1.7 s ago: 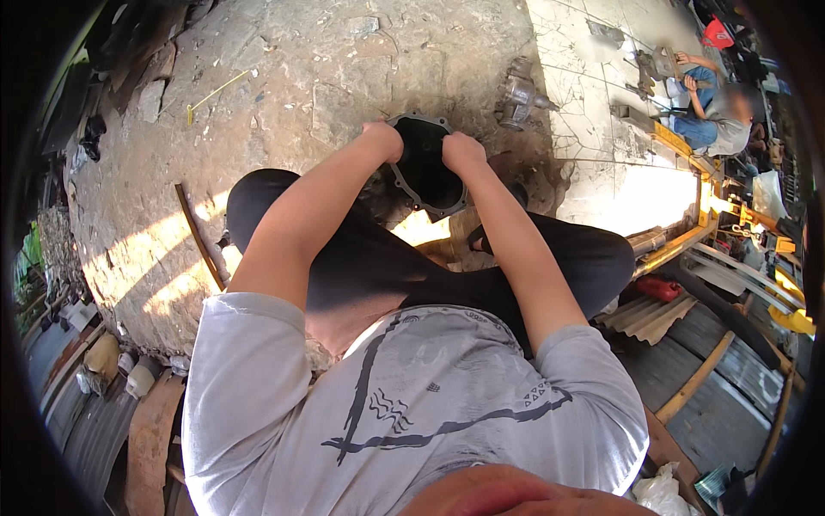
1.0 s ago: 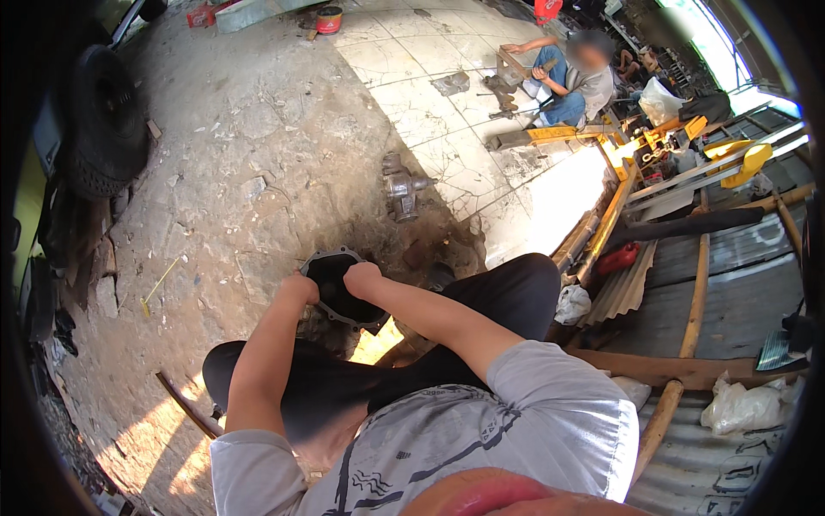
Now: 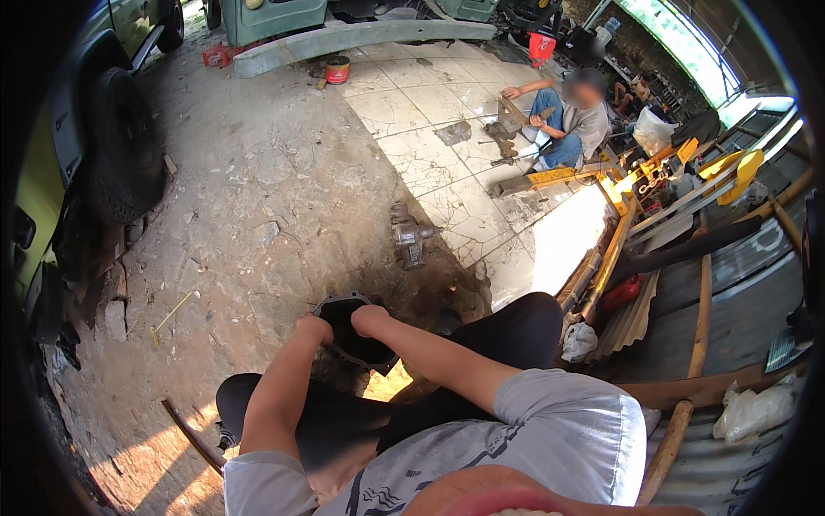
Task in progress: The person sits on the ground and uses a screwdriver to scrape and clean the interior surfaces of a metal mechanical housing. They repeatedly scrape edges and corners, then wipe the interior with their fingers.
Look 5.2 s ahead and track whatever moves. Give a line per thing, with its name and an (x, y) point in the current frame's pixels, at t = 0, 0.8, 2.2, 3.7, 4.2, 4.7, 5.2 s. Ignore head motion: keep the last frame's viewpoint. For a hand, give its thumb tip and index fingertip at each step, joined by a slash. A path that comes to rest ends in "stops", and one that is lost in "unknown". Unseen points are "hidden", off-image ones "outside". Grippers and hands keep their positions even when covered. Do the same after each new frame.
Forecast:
right hand: (361, 323)/(360, 324) (361, 331)/(361, 332) (373, 319)/(376, 320) (373, 324)/(375, 325) (376, 317)/(377, 317) (363, 322)/(362, 322) (358, 322)/(360, 324)

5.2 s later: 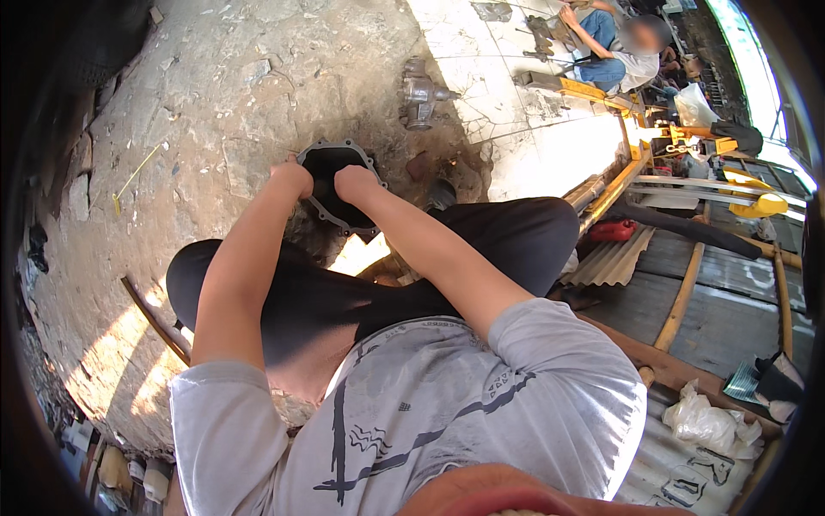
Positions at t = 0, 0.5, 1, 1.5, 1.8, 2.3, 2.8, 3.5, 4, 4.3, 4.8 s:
gray metal housing: (340, 186) (341, 184) (338, 189) (327, 190) (328, 190) (323, 192) (326, 189) (339, 189) (349, 190) (345, 191) (341, 188)
screwdriver: hidden hidden (436, 134) (402, 170) (393, 162) stops
wooden-handled wire brush: hidden hidden (373, 171) (373, 171) (373, 171) (373, 171) (372, 181) (421, 132) (368, 156) (359, 170) (372, 191)
left hand: (296, 194)/(296, 166) (294, 194)/(291, 163) (314, 204)/(298, 176) (309, 217)/(300, 166) (311, 216)/(303, 166) (304, 220)/(298, 169) (309, 218)/(298, 170) (321, 214)/(302, 169) (323, 203)/(308, 166) (323, 223)/(307, 190) (309, 224)/(296, 215)
right hand: (347, 177)/(347, 180) (353, 178)/(354, 180) (438, 142)/(440, 139) (403, 177)/(402, 184) (397, 190)/(397, 193) (372, 207)/(374, 205) (371, 203)/(378, 198) (435, 145)/(436, 132) (398, 178)/(380, 170) (383, 175)/(371, 171) (387, 173)/(372, 176)

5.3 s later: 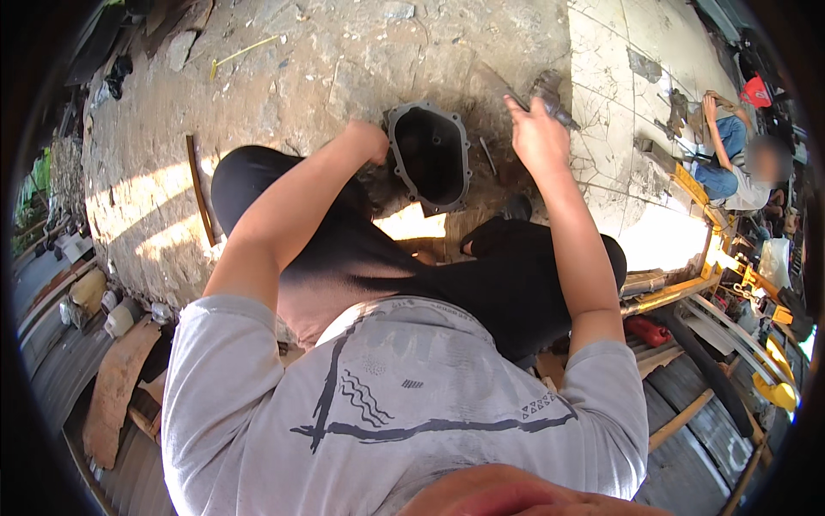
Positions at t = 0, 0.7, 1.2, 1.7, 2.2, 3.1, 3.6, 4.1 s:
gray metal housing: (428, 156) (417, 151) (413, 149) (414, 147) (405, 142) (422, 149) (437, 152) (444, 149)
wooden-handled wire brush: (508, 93) (463, 178) (464, 187) hidden hidden (494, 193) (507, 162) (495, 161)
left hand: (376, 164)/(373, 155) (371, 156)/(360, 142) (384, 155)/(361, 145) (391, 154)/(381, 139) (380, 145)/(372, 130) (400, 147)/(392, 127) (419, 147)/(400, 127) (427, 146)/(407, 126)
right hand: (514, 127)/(500, 110) (481, 187)/(475, 182) (482, 197)/(475, 189) (481, 191)/(478, 183) (500, 197)/(495, 189) (514, 189)/(508, 182) (527, 178)/(521, 173) (512, 181)/(505, 177)

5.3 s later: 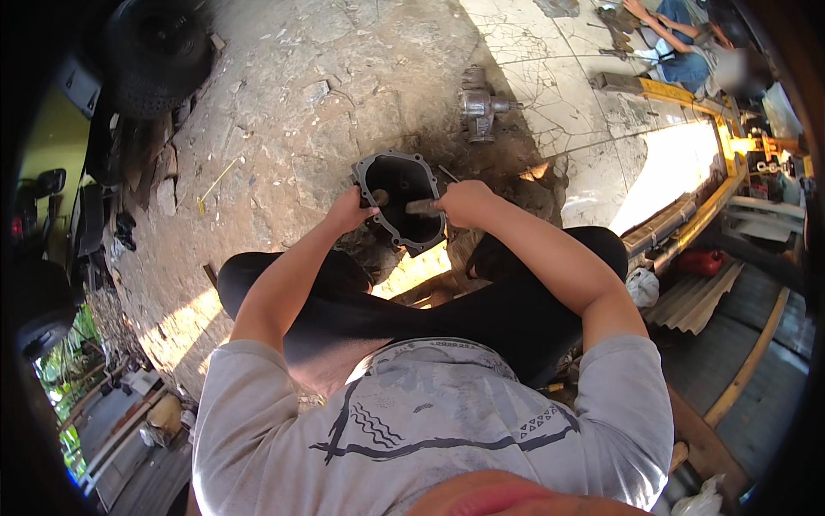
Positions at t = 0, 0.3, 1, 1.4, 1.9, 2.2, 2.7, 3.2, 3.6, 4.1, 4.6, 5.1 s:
gray metal housing: (401, 200) (404, 199) (412, 193) (412, 195) (385, 206) (382, 206) (382, 206) (385, 201) (396, 203) (390, 209) stops
wooden-handled wire brush: (427, 206) (429, 151) (472, 93) (483, 108) (472, 135) (470, 146) (472, 185) (470, 209) (467, 255) hidden hidden hidden
left hand: (377, 210)/(364, 194) (380, 209)/(361, 195) (391, 201)/(369, 188) (387, 204)/(367, 190) (366, 221)/(356, 202) (359, 220)/(345, 213) (362, 225)/(348, 214) (370, 226)/(368, 214) (379, 230)/(376, 214) (382, 229)/(371, 211) (381, 228)/(343, 208) (383, 224)/(338, 202)
right hand: (458, 208)/(441, 205) (461, 174)/(444, 168) (493, 131)/(474, 118) (503, 140)/(490, 124) (494, 146)/(484, 131) (487, 150)/(483, 137) (489, 182)/(491, 175) (464, 200)/(469, 195) (457, 222)/(461, 227) (459, 195)/(465, 192) (467, 182)/(468, 180) (450, 184)/(463, 183)

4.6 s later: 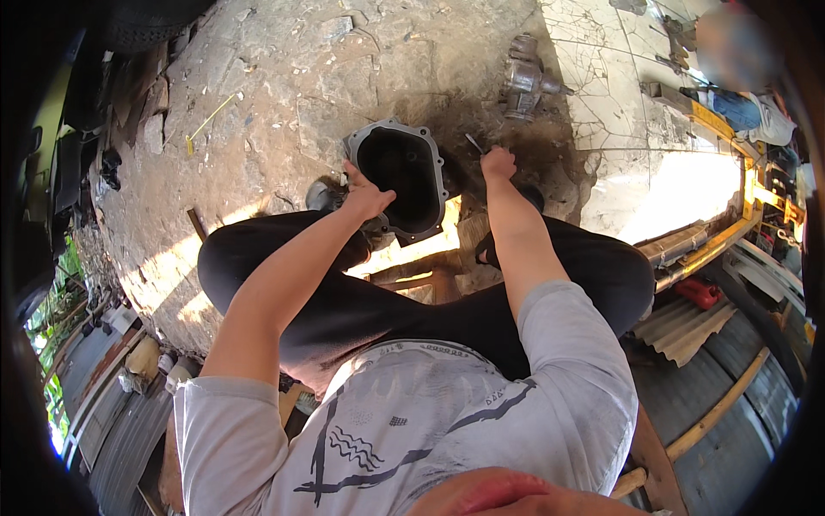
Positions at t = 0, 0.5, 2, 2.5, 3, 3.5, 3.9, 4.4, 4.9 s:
gray metal housing: (398, 178) (395, 176) (400, 158) (402, 165) (406, 161) (400, 162) (401, 161) (402, 156) (403, 164)
left hand: (388, 193)/(346, 164) (391, 190)/(342, 158) (386, 187)/(384, 181) (397, 187)/(349, 155) (395, 188)/(362, 155) (388, 184)/(345, 156) (389, 189)/(355, 150) (391, 180)/(347, 150) (391, 184)/(347, 149)
right hand: (488, 154)/(489, 152) (471, 154)/(484, 155) (401, 184)/(403, 183) (395, 189)/(400, 187) (400, 185)/(405, 181) (396, 183)/(402, 182) (412, 200)/(414, 199) (404, 188)/(409, 187) (407, 185)/(410, 186)

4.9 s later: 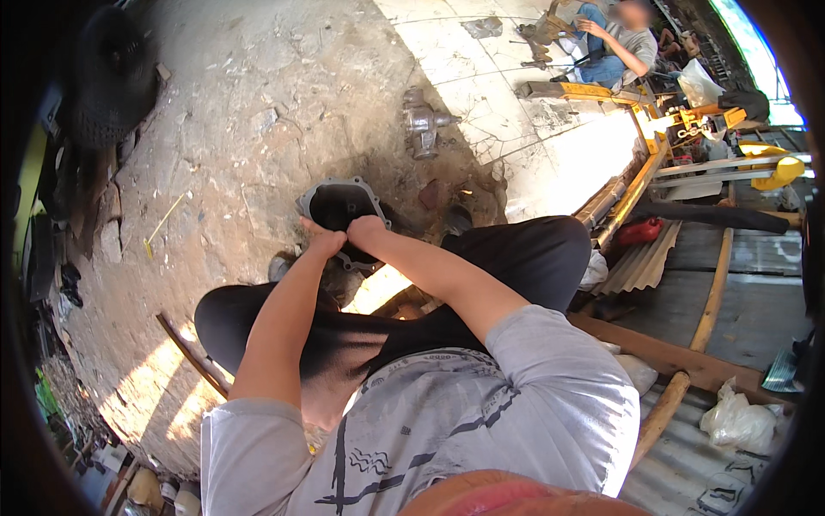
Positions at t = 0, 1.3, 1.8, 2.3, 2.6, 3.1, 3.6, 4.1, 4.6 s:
screwdriver: hidden hidden hidden hidden hidden hidden (423, 222) (404, 168) (410, 153)
left hand: (341, 240)/(296, 220) (347, 233)/(305, 217) (339, 238)/(296, 219) (333, 239)/(297, 218) (340, 236)/(297, 218) (341, 234)/(298, 218) (343, 240)/(299, 221) (326, 245)/(280, 227) (330, 235)/(301, 225)
right hand: (354, 237)/(356, 239) (360, 245)/(361, 245) (352, 235)/(355, 236) (353, 247)/(356, 247) (356, 239)/(360, 239) (366, 245)/(368, 245) (452, 221)/(451, 222) (430, 160)/(426, 163) (428, 151)/(424, 154)

